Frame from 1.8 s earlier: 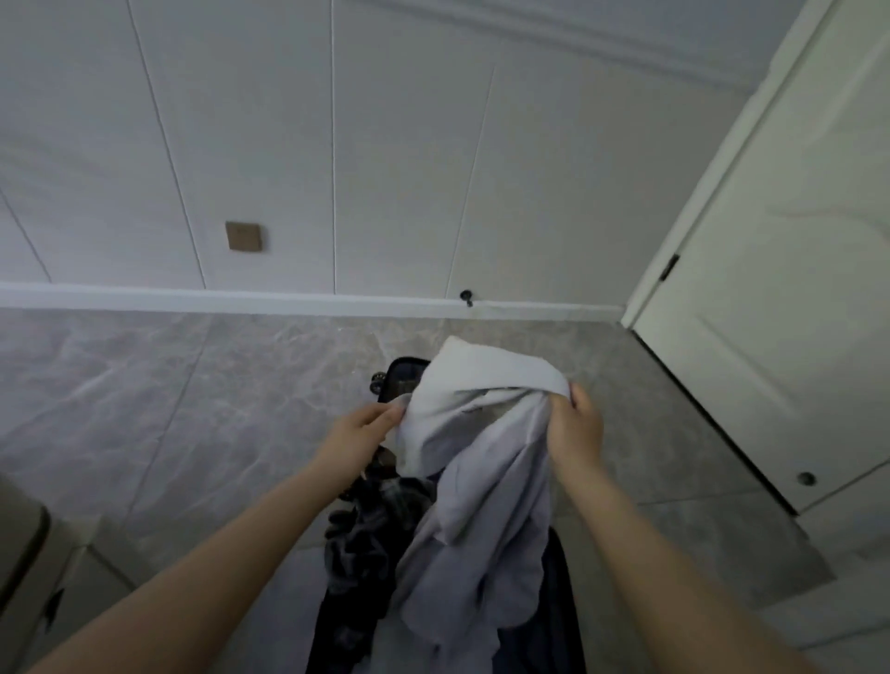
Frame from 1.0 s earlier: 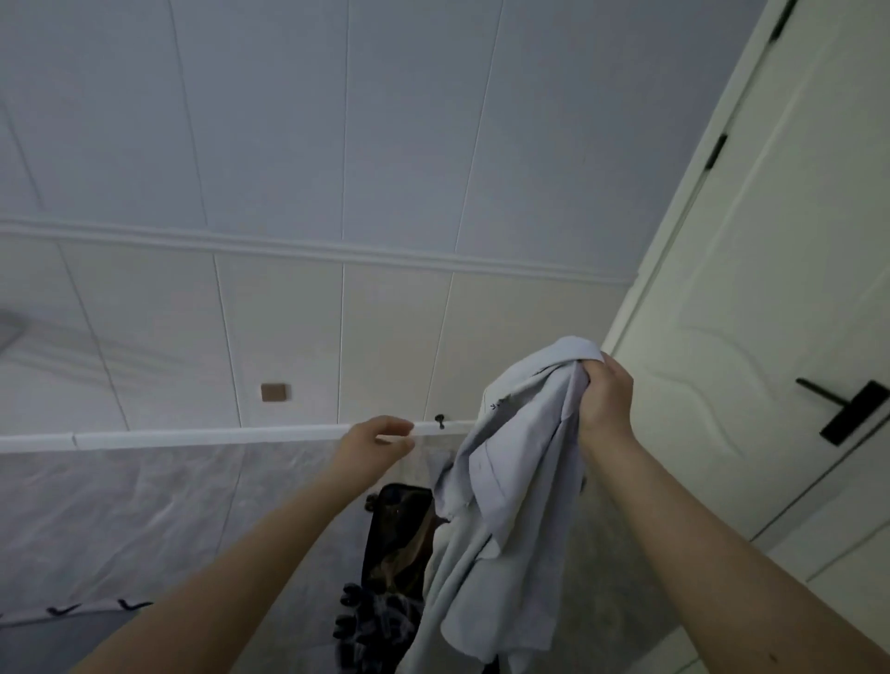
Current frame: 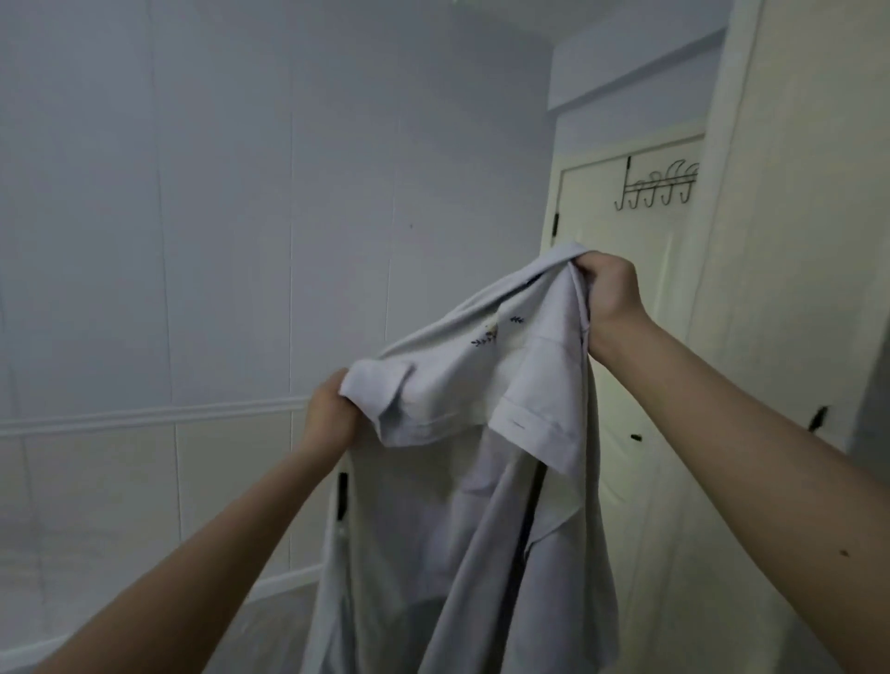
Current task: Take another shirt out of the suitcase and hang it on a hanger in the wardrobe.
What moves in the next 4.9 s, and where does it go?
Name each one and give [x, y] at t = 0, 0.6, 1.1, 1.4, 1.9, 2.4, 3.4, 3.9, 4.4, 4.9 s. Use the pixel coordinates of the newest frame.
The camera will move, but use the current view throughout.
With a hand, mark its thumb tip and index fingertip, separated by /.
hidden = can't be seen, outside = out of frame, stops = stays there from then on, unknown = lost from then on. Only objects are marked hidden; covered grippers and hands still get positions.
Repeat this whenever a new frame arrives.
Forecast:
white embroidered shirt: [480, 472] outside outside outside outside outside outside outside outside outside
left hand: [362, 388]/[364, 383] outside outside outside outside outside outside outside outside outside
right hand: [561, 261]/[545, 270] outside unknown

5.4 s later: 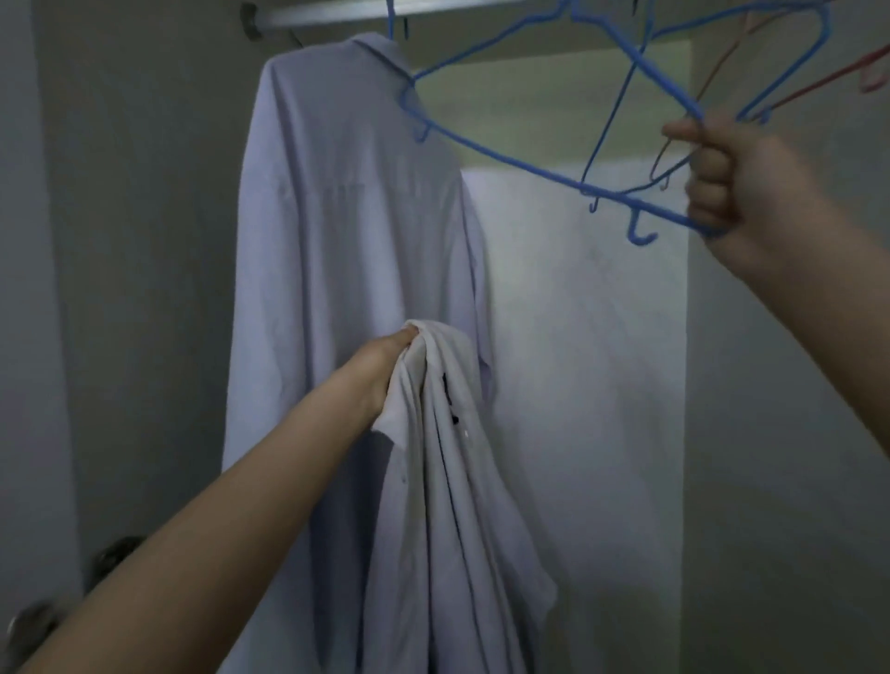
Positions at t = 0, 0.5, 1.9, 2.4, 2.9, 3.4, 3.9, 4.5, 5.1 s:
white embroidered shirt: [445, 507] [464, 644] outside outside outside outside outside outside outside
blue hanger: [563, 104] [577, 386] [573, 640] [577, 577] [635, 487] [528, 519] [539, 516] [557, 502] [573, 512]
left hand: [422, 332]/[442, 354] [424, 411]/[449, 424] [506, 508]/[508, 519] [514, 491]/[470, 509] [490, 413]/[486, 435] [442, 454]/[399, 483] [446, 483]/[421, 515] [461, 472]/[435, 505] [459, 457]/[461, 456]
right hand: [694, 123]/[670, 130] [750, 493]/[707, 481] outside outside outside/[585, 638] [655, 582]/[684, 622] [690, 505]/[707, 521] [671, 524]/[663, 500] [685, 520]/[736, 552]

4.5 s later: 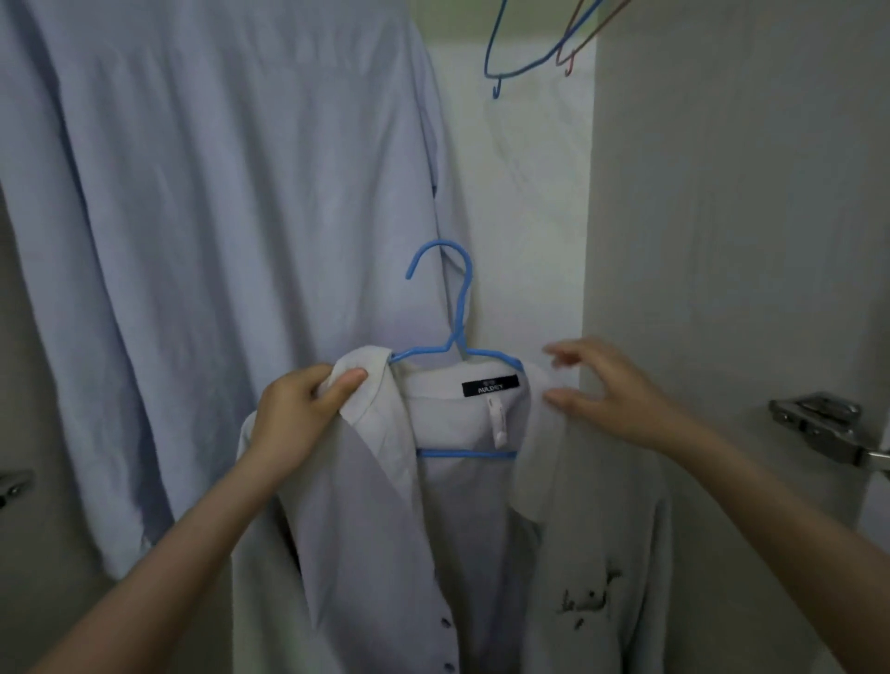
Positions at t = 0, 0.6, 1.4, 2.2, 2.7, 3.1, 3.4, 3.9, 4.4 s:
white embroidered shirt: [452, 535] [474, 529] [488, 538] [479, 493] [499, 401] [541, 353] [553, 291] [495, 192] [462, 195]
blue hanger: [459, 389] [473, 396] [470, 406] [462, 362] [474, 255] [525, 160] [539, 11] outside outside
left hand: [358, 366]/[334, 400] [354, 352]/[357, 351] [400, 413]/[383, 407] [365, 370]/[329, 396] [363, 226]/[359, 252] [448, 261]/[427, 217] [450, 200]/[447, 179] [402, 103]/[394, 89] [358, 78]/[354, 61]
right hand: [547, 389]/[544, 372] [563, 387]/[599, 406] [565, 377]/[570, 398] [571, 339]/[580, 359] [639, 238]/[626, 266] [692, 150]/[676, 172] [723, 1]/[730, 24] outside outside

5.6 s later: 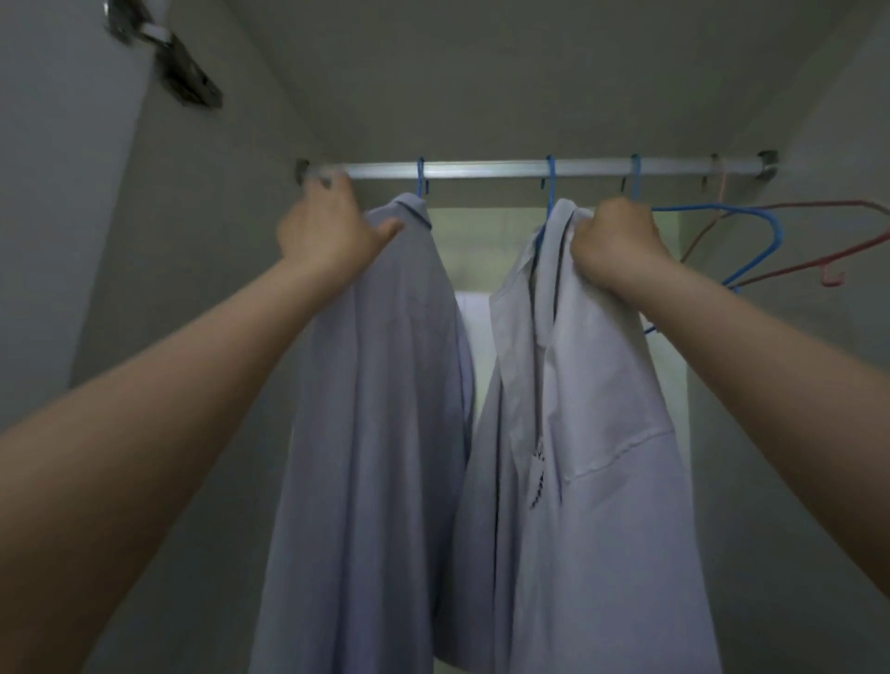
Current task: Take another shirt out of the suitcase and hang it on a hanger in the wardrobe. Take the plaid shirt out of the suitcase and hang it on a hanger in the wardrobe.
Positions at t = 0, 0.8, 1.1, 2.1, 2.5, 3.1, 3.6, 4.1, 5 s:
white embroidered shirt: [577, 459] [471, 438] [417, 446] hidden hidden hidden hidden hidden hidden
blue hanger: [548, 215] [461, 188] [462, 186] hidden hidden hidden hidden hidden hidden
light blue shirt on a hanger: [375, 445] [286, 442] [240, 445] [241, 435] stops
left hand: [391, 219]/[339, 189] [240, 229]/[244, 226] [301, 228]/[282, 196] unknown
right hand: [594, 223]/[596, 232] [464, 220]/[465, 231] [424, 211]/[447, 226] unknown

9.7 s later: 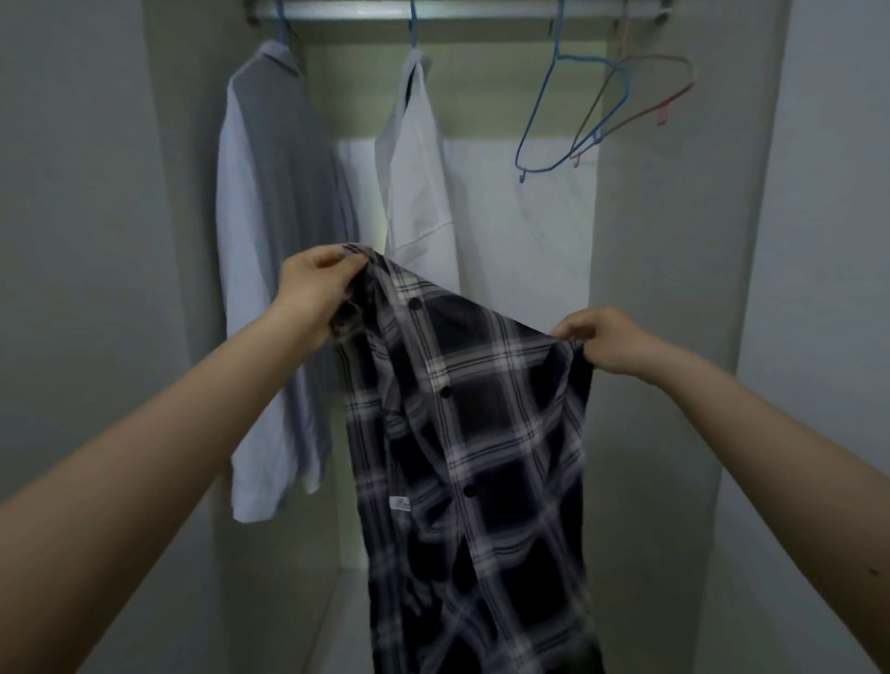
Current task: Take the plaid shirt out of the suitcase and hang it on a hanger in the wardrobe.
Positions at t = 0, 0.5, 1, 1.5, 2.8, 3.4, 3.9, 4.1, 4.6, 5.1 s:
dark plaid shirt: [473, 472] [423, 470] [481, 473] [508, 453] [418, 483] [447, 504] [479, 478] [481, 465] [573, 449] [540, 397]
left hand: [363, 255]/[372, 257] [437, 227]/[437, 240] [432, 304]/[426, 292] [464, 423]/[465, 419] [414, 278]/[431, 289] [412, 369]/[407, 350] [412, 329]/[415, 350] [465, 333]/[467, 364] [480, 337]/[480, 366] [518, 227]/[527, 244]
right hand: [590, 350]/[548, 345] [468, 360]/[465, 358] [481, 290]/[463, 284] [516, 264]/[531, 261] [471, 355]/[459, 368] [494, 322]/[489, 326] [512, 286]/[524, 301] [545, 244]/[538, 251] [666, 259]/[659, 276] [647, 294]/[629, 302]

